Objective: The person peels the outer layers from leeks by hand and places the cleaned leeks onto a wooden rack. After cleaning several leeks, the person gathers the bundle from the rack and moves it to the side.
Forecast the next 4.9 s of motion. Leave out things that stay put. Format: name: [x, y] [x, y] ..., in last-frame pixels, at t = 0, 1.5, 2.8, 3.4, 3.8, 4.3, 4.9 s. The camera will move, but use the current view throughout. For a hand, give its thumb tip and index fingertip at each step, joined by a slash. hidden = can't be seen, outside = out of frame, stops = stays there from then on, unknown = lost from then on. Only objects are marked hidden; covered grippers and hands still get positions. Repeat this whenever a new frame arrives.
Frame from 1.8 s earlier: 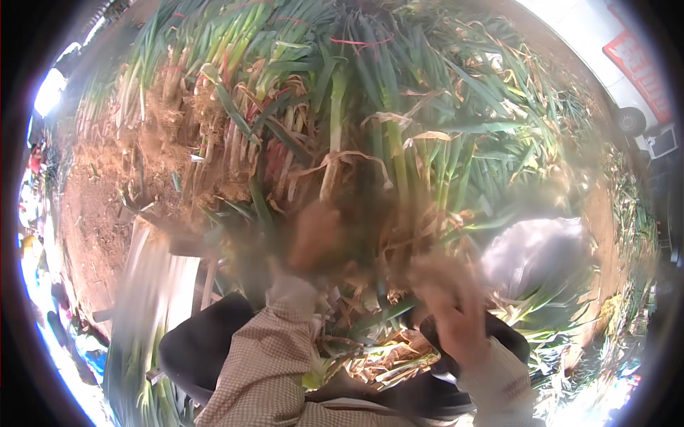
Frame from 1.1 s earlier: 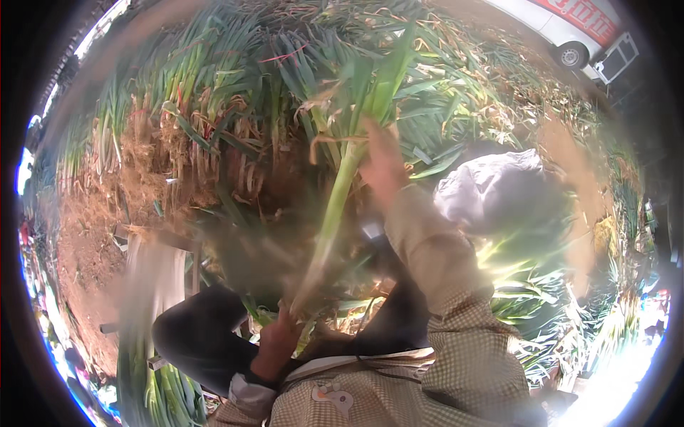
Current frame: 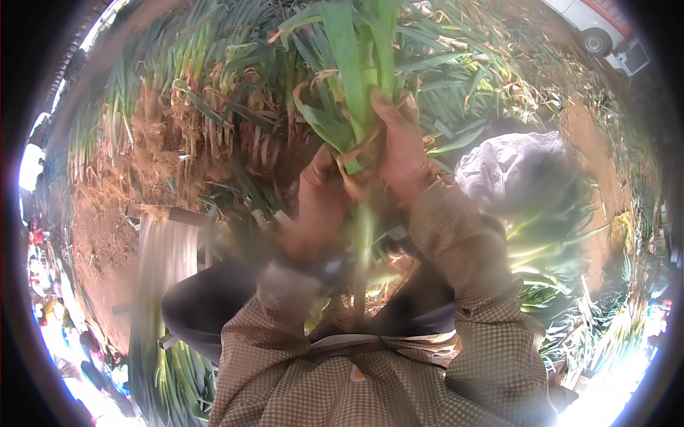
thick leek with broad green leaves: [364, 171] [348, 146] [401, 137] [378, 139] [370, 146] [352, 150] [382, 141]
left hand: [376, 173]/[357, 134] [346, 184]/[329, 142] [275, 217]/[263, 195] [335, 189]/[332, 185] [240, 223]/[235, 219] [336, 182]/[333, 163] [294, 206]/[294, 207]
right hand: [379, 88]/[364, 81] [348, 120]/[344, 99] [452, 72]/[439, 71] [379, 104]/[377, 91] [416, 84]/[409, 90] [339, 120]/[352, 105] [438, 88]/[433, 95]

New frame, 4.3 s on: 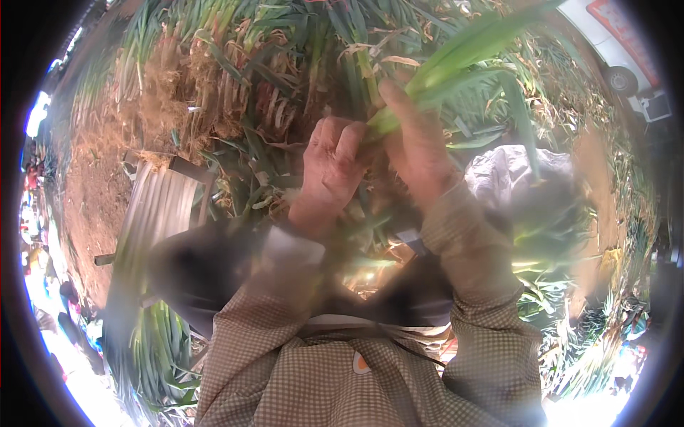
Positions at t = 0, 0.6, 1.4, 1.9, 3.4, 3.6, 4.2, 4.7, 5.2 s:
thick leek with broad green leaves: [385, 121] [416, 119] [437, 113] [457, 113] [464, 159] [466, 157] [448, 162] [438, 174] [431, 112]
left hand: [362, 151]/[366, 129] [311, 168]/[313, 169] [380, 138]/[379, 137] [307, 143]/[291, 118] [336, 164]/[344, 166] [269, 181]/[271, 179] [370, 227]/[381, 230] [305, 242]/[306, 234] [297, 190]/[305, 175]
right hand: [387, 84]/[398, 74] [484, 79]/[477, 85] [524, 88]/[512, 90] [562, 96]/[544, 87] [568, 104]/[501, 70] [570, 99]/[501, 58] [542, 85]/[475, 56] [557, 98]/[485, 77] [550, 73]/[524, 59]

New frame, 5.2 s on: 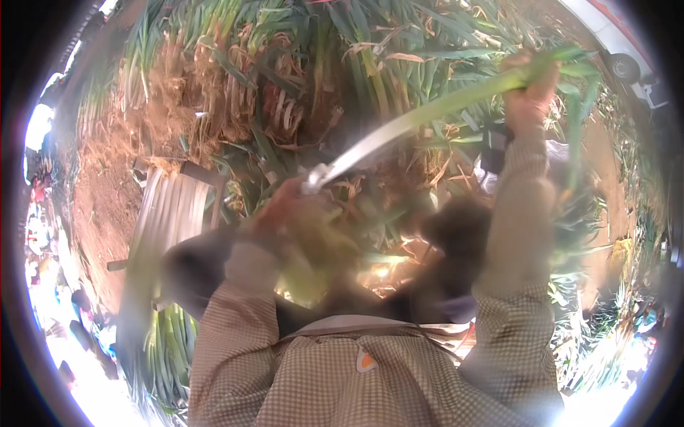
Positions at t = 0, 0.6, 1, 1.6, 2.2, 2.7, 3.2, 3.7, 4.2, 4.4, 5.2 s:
thick leek with broad green leaves: [438, 109] [389, 147] [402, 121] [220, 141] [182, 205] [71, 225] [78, 263] hidden [101, 259] [134, 247] [133, 246]
left hand: [311, 189]/[319, 175] [329, 244]/[335, 234] [286, 252]/[282, 225] [240, 115]/[259, 103] [133, 223]/[160, 200] [37, 249]/[54, 230] [54, 247]/[75, 239] unknown
right hand: [550, 66]/[524, 54] [395, 135]/[391, 140] [400, 110]/[392, 110] [305, 162]/[283, 172] [373, 122]/[360, 120] [287, 184]/[286, 148] [192, 189]/[189, 178] [324, 215]/[319, 200] [286, 175]/[281, 165] [206, 182]/[199, 175] [143, 199]/[144, 193]

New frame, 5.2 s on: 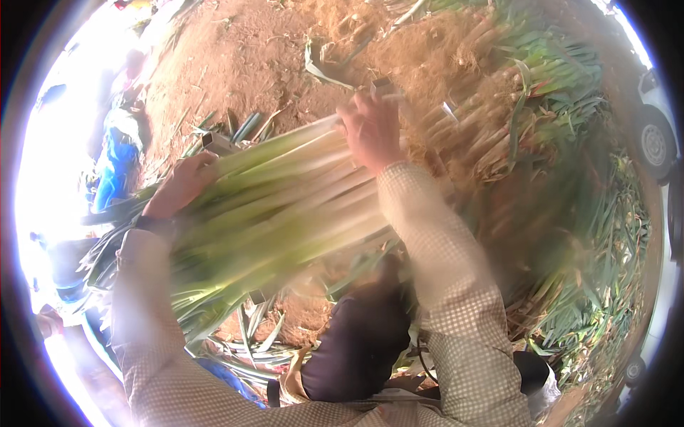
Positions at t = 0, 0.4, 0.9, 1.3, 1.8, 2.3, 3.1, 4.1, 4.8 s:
thick leek with broad green leaves: [262, 153] [254, 162] [268, 159] [284, 155] hidden hidden hidden hidden hidden
long leek with slender green top: hidden hidden hidden hidden [565, 234] [563, 228] [558, 351] [527, 349] [557, 399]
left hand: [216, 171]/[214, 166] [215, 178]/[213, 170] [223, 173]/[227, 159] [223, 177]/[226, 154] [530, 237]/[531, 226] [530, 258]/[524, 242] [458, 379]/[465, 369] [477, 358]/[491, 341] [508, 371]/[518, 365]
right hand: [336, 126]/[341, 118] [336, 136]/[347, 129] [346, 124]/[354, 109] [511, 307]/[509, 284] [532, 380]/[534, 366] [532, 393]/[539, 379] [571, 331]/[567, 320] [512, 329]/[507, 322] [593, 401]/[591, 396]

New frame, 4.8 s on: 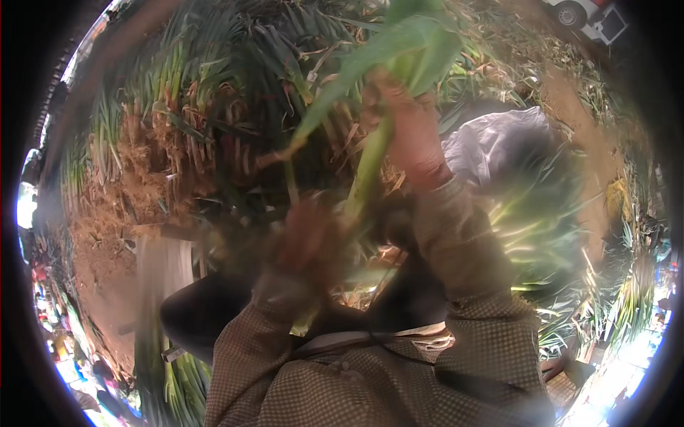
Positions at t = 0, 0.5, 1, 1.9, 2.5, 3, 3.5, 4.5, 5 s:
long leek with slender green top: [376, 149] [409, 101] [344, 121] [445, 114] [367, 130] [382, 132] [416, 121] [398, 111] [355, 108]
left hand: [334, 212]/[335, 196] [272, 227]/[269, 211] [339, 148]/[320, 131] [240, 227]/[234, 222] [367, 165]/[359, 140] [300, 213]/[290, 178] [263, 228]/[257, 206] [324, 205]/[317, 174] [334, 206]/[327, 191]
right hand: [388, 70]/[376, 80] [472, 59]/[424, 43] [337, 104]/[335, 77] [514, 71]/[480, 59] [379, 85]/[345, 101] [410, 62]/[392, 72] [492, 64]/[455, 68] [472, 56]/[436, 55] [372, 68]/[362, 63]

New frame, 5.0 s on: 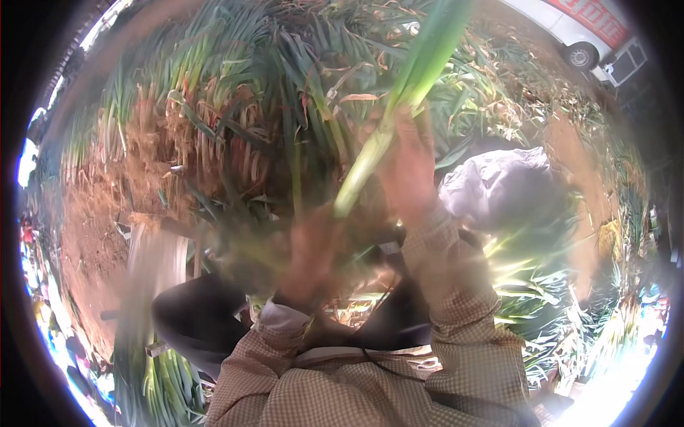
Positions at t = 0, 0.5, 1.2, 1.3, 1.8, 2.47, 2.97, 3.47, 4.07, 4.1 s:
long leek with slender green top: [382, 137] [352, 152] [387, 146] [407, 166] [440, 164] [398, 154] [421, 150] [350, 139] [329, 185] [329, 185]
left hand: [343, 225]/[337, 210] [344, 187]/[340, 163] [298, 239]/[290, 224] [295, 233]/[295, 223] [252, 223]/[232, 214] [356, 228]/[355, 221] [282, 266]/[280, 247] [313, 223]/[312, 206] [301, 283]/[298, 257] [298, 289]/[296, 263]
right hand: [406, 103]/[397, 96] [376, 117]/[361, 102] [425, 109]/[412, 92] [455, 114]/[444, 100] [531, 124]/[522, 112] [414, 101]/[412, 100] [483, 98]/[482, 109] [354, 131]/[348, 134] [320, 185]/[319, 190] [321, 186]/[320, 191]

